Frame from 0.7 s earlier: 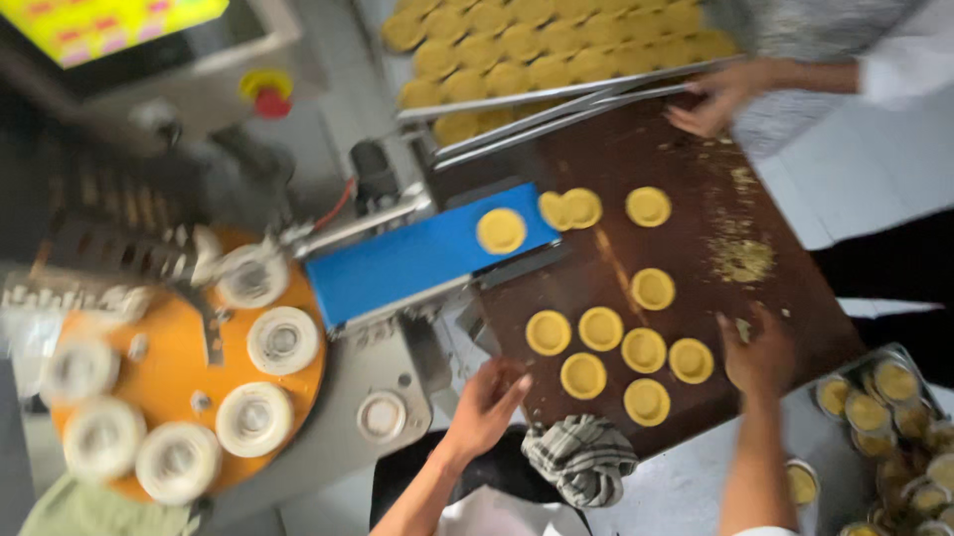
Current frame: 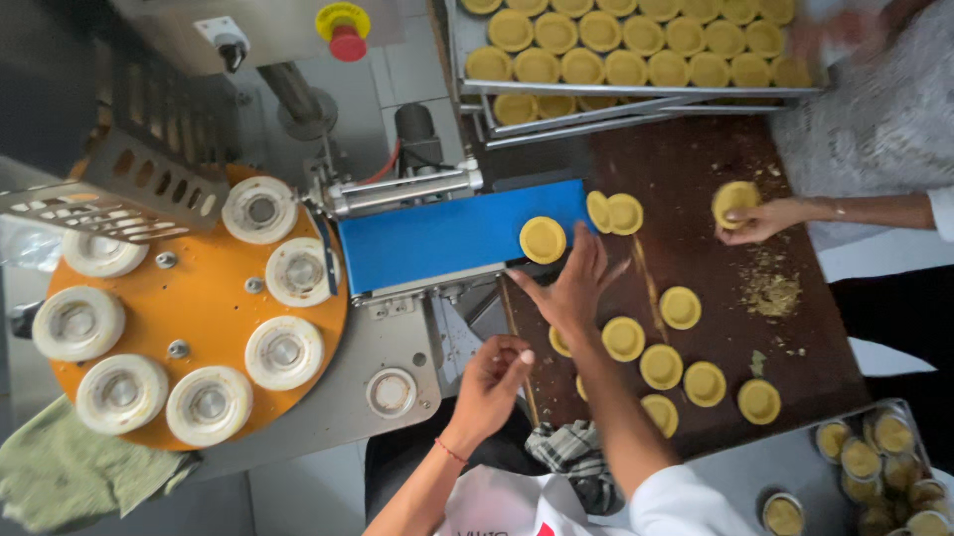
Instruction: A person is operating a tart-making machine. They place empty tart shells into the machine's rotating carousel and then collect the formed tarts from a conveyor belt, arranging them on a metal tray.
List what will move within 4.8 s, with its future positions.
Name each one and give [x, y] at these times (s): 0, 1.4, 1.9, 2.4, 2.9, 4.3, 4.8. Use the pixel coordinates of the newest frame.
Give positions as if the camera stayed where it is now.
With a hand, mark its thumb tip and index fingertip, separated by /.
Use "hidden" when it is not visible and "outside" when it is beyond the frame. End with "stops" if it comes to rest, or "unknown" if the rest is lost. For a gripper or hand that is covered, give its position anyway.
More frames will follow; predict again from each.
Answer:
yellow tart shell: [543, 240] [568, 473] [621, 468] [637, 465] [739, 356] stops
grey checked cloth: [572, 459] [572, 459] [572, 459] [572, 459] [572, 459] [591, 462] [588, 460]
left hand: [528, 364]/[530, 356] [520, 427]/[558, 398] [595, 416]/[613, 401] [625, 429]/[640, 431] [602, 392]/[605, 389] [593, 483]/[594, 465] [571, 470]/[582, 458]
right hand: [515, 281]/[572, 234] [620, 503]/[605, 437] [683, 491]/[629, 417] [731, 467]/[686, 404] [781, 334]/[766, 343] [676, 508]/[698, 511] [637, 488]/[677, 465]

